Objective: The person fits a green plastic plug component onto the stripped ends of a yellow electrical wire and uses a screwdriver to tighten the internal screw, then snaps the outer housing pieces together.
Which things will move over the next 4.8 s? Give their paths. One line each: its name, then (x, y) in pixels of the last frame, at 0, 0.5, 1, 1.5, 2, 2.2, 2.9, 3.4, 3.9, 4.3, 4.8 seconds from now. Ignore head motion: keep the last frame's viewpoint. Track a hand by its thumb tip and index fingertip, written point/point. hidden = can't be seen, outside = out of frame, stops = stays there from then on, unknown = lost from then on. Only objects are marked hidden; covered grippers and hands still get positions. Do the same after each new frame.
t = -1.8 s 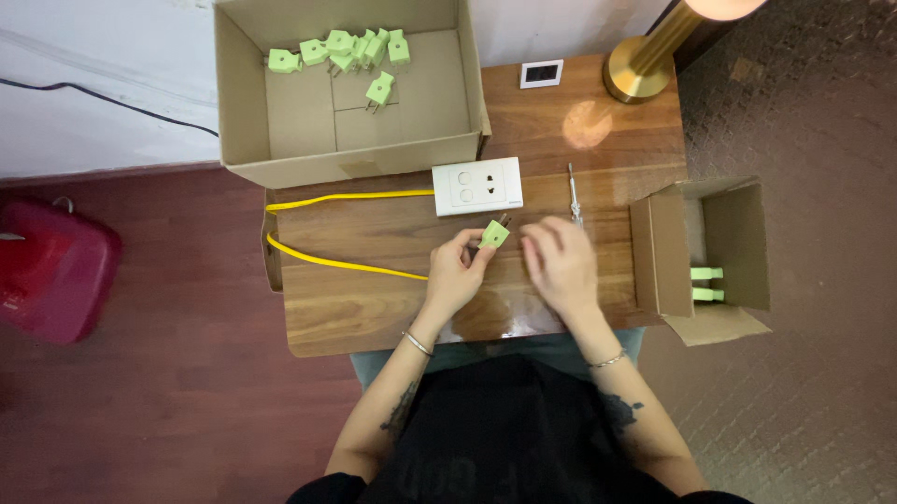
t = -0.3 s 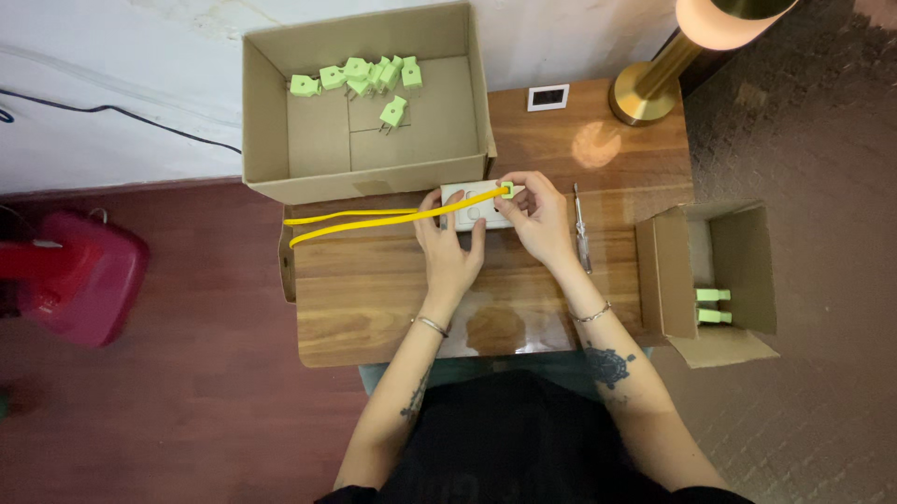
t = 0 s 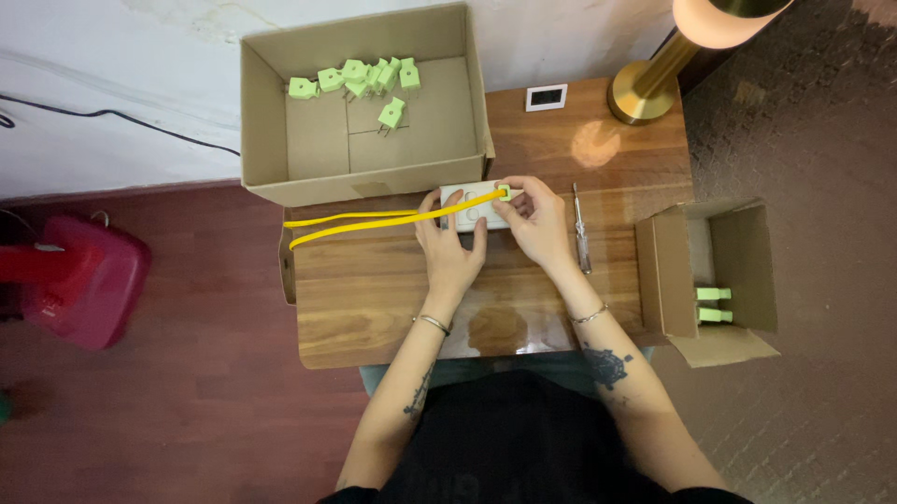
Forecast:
left hand: (483, 218)/(461, 191) (483, 217)/(462, 189) (483, 218)/(470, 192) (481, 218)/(469, 192) (481, 220)/(468, 196) (483, 216)/(469, 195) (477, 210)/(466, 196) (468, 209)/(467, 196) stops

